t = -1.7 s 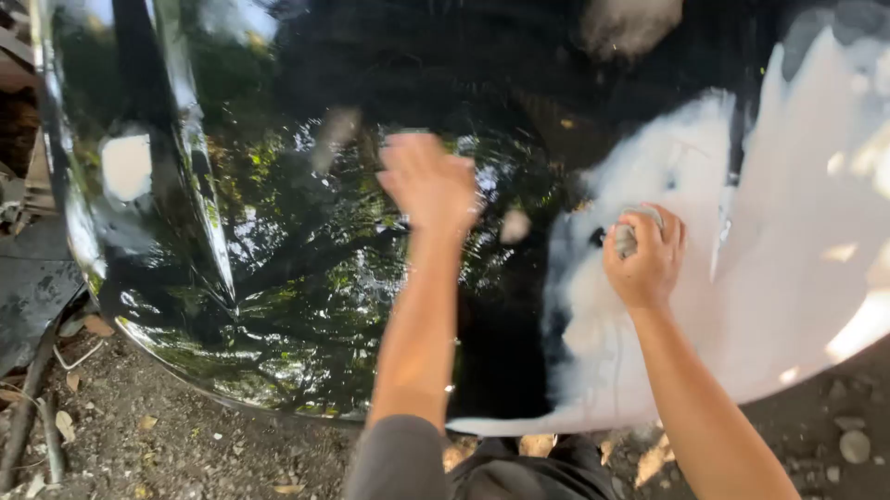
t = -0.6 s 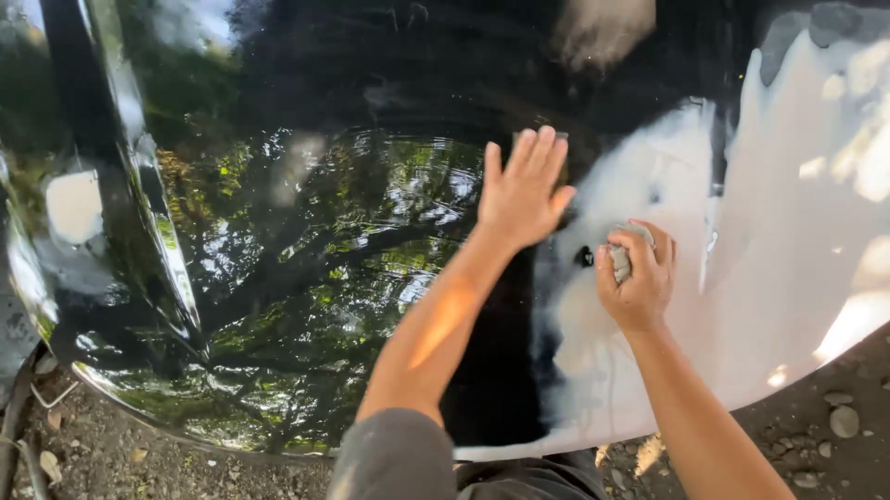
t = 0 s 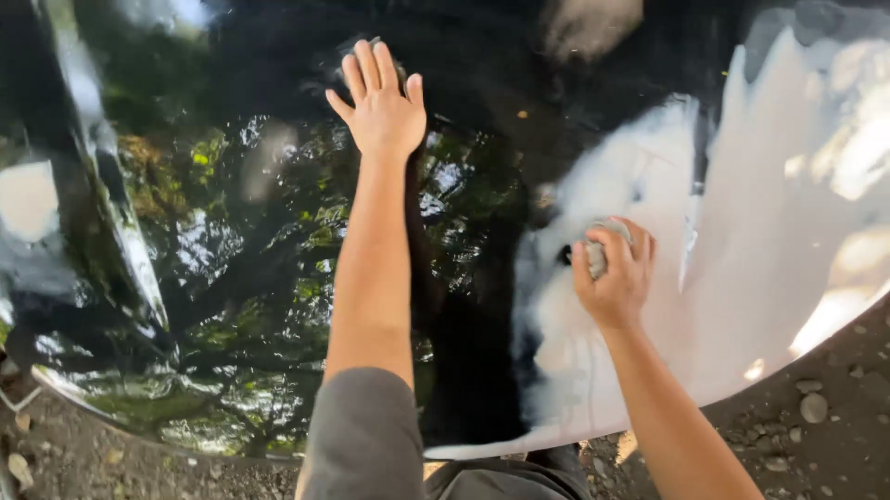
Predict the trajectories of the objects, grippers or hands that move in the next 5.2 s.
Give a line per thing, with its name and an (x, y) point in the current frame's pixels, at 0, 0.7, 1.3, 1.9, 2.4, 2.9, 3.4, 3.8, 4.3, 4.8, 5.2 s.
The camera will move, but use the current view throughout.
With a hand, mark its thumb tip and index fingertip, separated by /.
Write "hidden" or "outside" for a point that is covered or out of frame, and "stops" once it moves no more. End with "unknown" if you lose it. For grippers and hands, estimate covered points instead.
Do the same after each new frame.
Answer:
light gray rag: (599, 250) (610, 253) (594, 244) (557, 220) (535, 211) (535, 211) (367, 312) (247, 383) (193, 427) (20, 394) (95, 345)
flat gray sandpaper rectangle: (585, 125) (683, 102) hidden hidden hidden hidden hidden hidden outside outside outside
left hand: (415, 76)/(379, 41) (702, 148)/(698, 94) (474, 152)/(452, 107) (296, 319)/(243, 313) (395, 378)/(353, 359) (314, 495)/(296, 499) outside outside outside outside outside
right hand: (579, 245)/(593, 235) (593, 251)/(605, 234) (572, 238)/(581, 226) (547, 229)/(549, 222) (524, 213)/(530, 208) (533, 218)/(529, 208) unknown

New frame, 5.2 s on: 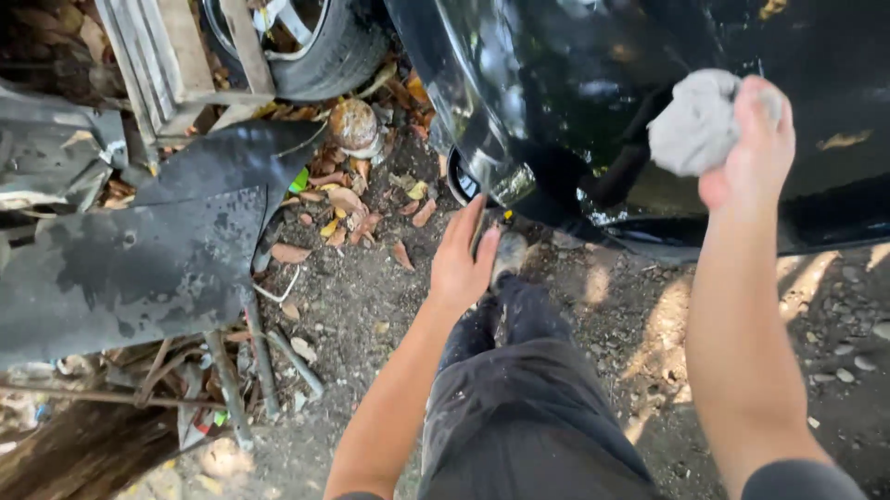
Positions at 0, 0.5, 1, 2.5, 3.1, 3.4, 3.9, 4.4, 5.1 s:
light gray rag: (698, 124) (573, 144) (403, 242) (437, 231) (440, 226) (433, 228) (424, 208) (424, 232) (419, 222)
flat gray sandpaper rectangle: (480, 226) (523, 61) hidden hidden hidden hidden hidden hidden hidden
dark sanding block: hidden hidden hidden hidden (484, 227) (437, 207) (439, 218) (428, 214) (431, 217)
left hand: (492, 231)/(476, 196) (529, 170)/(503, 103) (410, 236)/(415, 236) (439, 229)/(439, 225) (440, 227)/(435, 223) (428, 224)/(440, 229) (426, 227)/(427, 218) (420, 220)/(429, 212) (423, 226)/(420, 206)
right hand: (744, 87)/(750, 78) (585, 148)/(600, 133) (441, 228)/(440, 219) (487, 207)/(496, 199) (488, 201)/(490, 193) (437, 222)/(441, 207) (449, 235)/(446, 212) (427, 227)/(426, 211) (434, 204)/(434, 188)

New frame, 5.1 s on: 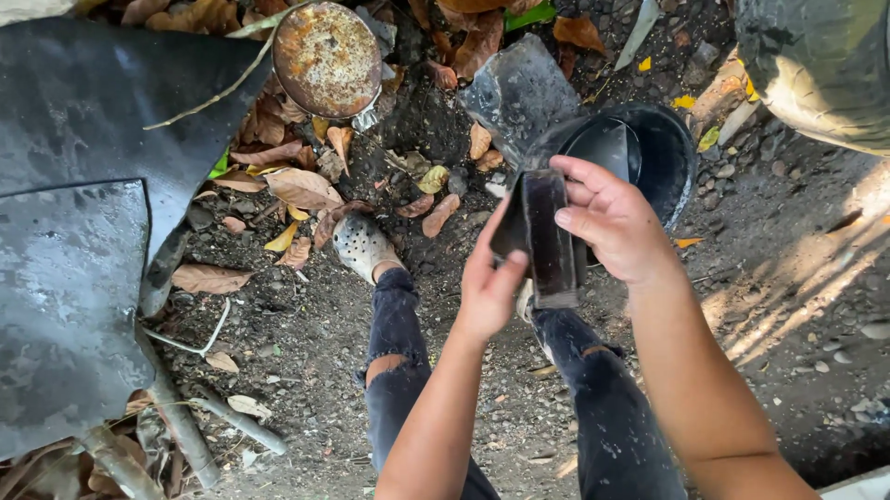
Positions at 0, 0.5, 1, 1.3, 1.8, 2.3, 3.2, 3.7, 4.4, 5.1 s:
light gray rag: (500, 234) (486, 213) (476, 216) (482, 193) (495, 209) (449, 200) (463, 172) (458, 177) (462, 172) (469, 170)
dark sanding block: (548, 239) (547, 241) (525, 236) (523, 231) (526, 257) (475, 227) (489, 225) (491, 227) (496, 227) (501, 225)
left hand: (529, 260)/(511, 203) (488, 233)/(508, 218) (484, 230)/(510, 231) (474, 229)/(503, 227) (513, 260)/(515, 243) (487, 228)/(479, 223) (506, 216)/(489, 209) (506, 218)/(487, 215) (511, 217)/(493, 212) (518, 215)/(487, 211)
right hand: (563, 215)/(552, 164) (552, 220)/(536, 189) (527, 240)/(533, 195) (522, 253)/(532, 204) (540, 266)/(541, 217) (494, 251)/(505, 227) (558, 174)/(560, 140) (552, 176)/(552, 171) (600, 125)/(572, 120) (551, 185)/(557, 156)

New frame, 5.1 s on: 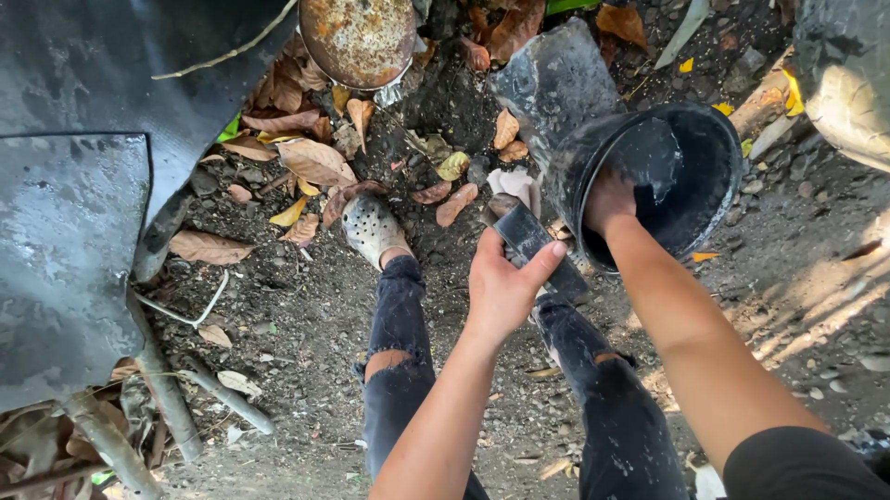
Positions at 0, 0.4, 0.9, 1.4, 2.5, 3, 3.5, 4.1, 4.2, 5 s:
light gray rag: (513, 190) (509, 193) (532, 203) hidden (528, 203) (541, 216) (468, 216) (546, 207) (518, 192) (497, 174)
dark sanding block: (540, 254) (539, 252) (547, 265) (551, 295) (537, 280) (559, 300) (520, 266) (533, 268) (534, 268) (523, 260)
worn creased sandpaper sheet: hidden hidden (706, 183) (598, 236) (568, 234) (585, 245) (664, 218) (658, 238) (658, 234) (543, 265)
left hand: (561, 249)/(525, 235) (561, 248)/(533, 232) (560, 252)/(538, 230) (550, 286)/(577, 262) (540, 267)/(551, 242) (579, 305)/(579, 265) (533, 254)/(526, 231) (526, 248)/(530, 219) (531, 254)/(530, 224) (507, 268)/(512, 228)
right hand: (582, 198)/(592, 167) (589, 191)/(594, 179) (745, 196)/(752, 175) (611, 225)/(621, 205) (585, 249)/(593, 248) (595, 237)/(589, 238) (739, 221)/(688, 203) (757, 228)/(699, 199) (754, 229)/(695, 191) (614, 304)/(608, 302)

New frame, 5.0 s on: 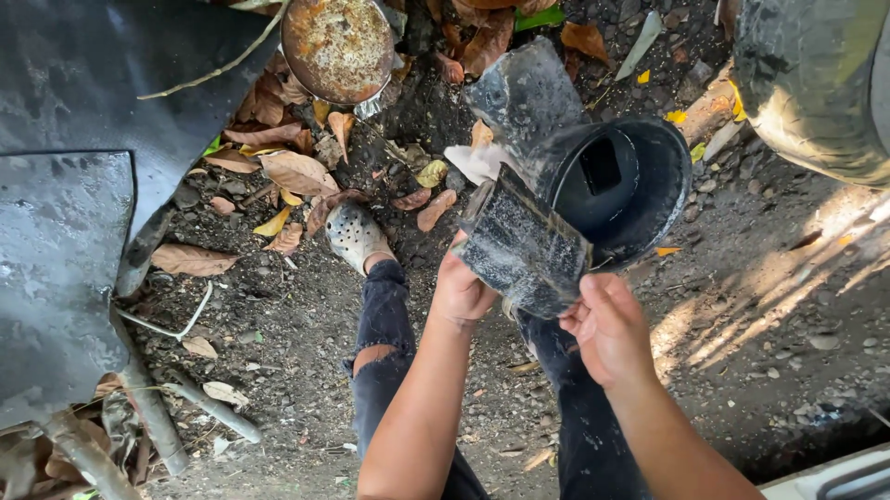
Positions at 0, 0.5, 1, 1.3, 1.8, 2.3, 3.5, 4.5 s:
light gray rag: (480, 162) (501, 180) (476, 191) (512, 187) (571, 197) hidden hidden hidden
dark sanding block: (508, 243) (523, 247) (517, 260) (504, 253) (511, 269) (510, 257) (544, 390) (853, 179)
worn creased sandpaper sheet: (526, 247) (525, 243) (517, 260) (504, 253) (511, 269) (510, 257) (544, 390) (853, 179)
left hand: (493, 251)/(495, 213) (492, 249)/(514, 203) (513, 271)/(525, 215) (492, 238)/(520, 217) (515, 254)/(531, 232) (521, 247)/(515, 238) (558, 371)/(556, 333) outside
right hand: (594, 281)/(588, 281) (516, 270)/(545, 225) (521, 269)/(532, 218) (579, 232)/(551, 205) (578, 188)/(587, 177) (549, 214)/(553, 195) unknown

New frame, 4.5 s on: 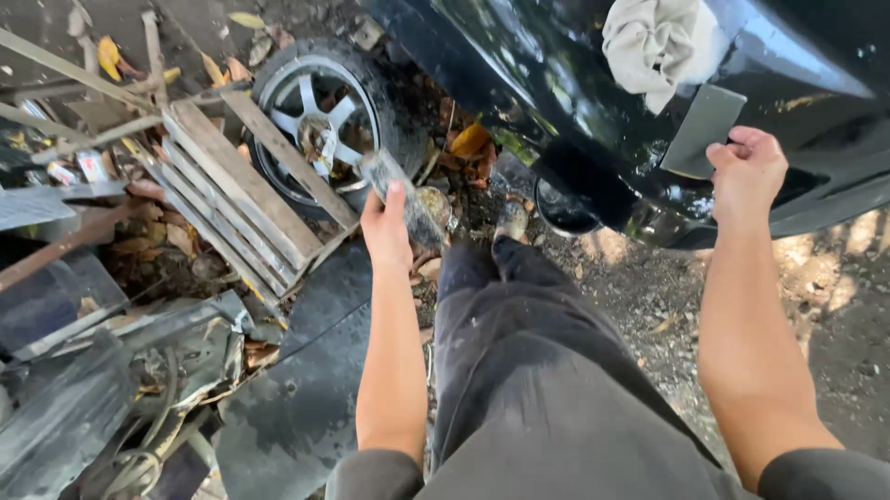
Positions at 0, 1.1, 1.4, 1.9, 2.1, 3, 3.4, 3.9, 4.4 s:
light gray rag: (654, 46) (654, 46) (654, 46) (654, 46) (654, 46) (681, 25) (685, 67) (631, 48) (583, 30)
flat gray sandpaper rectangle: (702, 132) (655, 126) (664, 143) outside outside stops
dark sanding block: (403, 199) (556, 115) (584, 144) (550, 132) (552, 138) (672, 94) (667, 128) (664, 140) (694, 113)
worn creased sandpaper sheet: (403, 199) (556, 115) (584, 144) (550, 132) (552, 138) (672, 94) (667, 128) (664, 140) (694, 113)
left hand: (395, 186)/(395, 175) (575, 140)/(544, 102) (600, 155)/(573, 118) (562, 115)/(558, 109) (561, 126)/(554, 123) (664, 124)/(654, 71) (641, 125)/(655, 98) (643, 51)/(634, 45) (602, 72)/(584, 19)
right hand: (709, 147)/(729, 134) (674, 143)/(694, 126) (672, 160)/(690, 143) (685, 48)/(693, 19) (665, 55)/(686, 24) (682, 123)/(722, 96) (658, 116)/(727, 98) (643, 156)/(657, 122) (663, 134)/(674, 97)

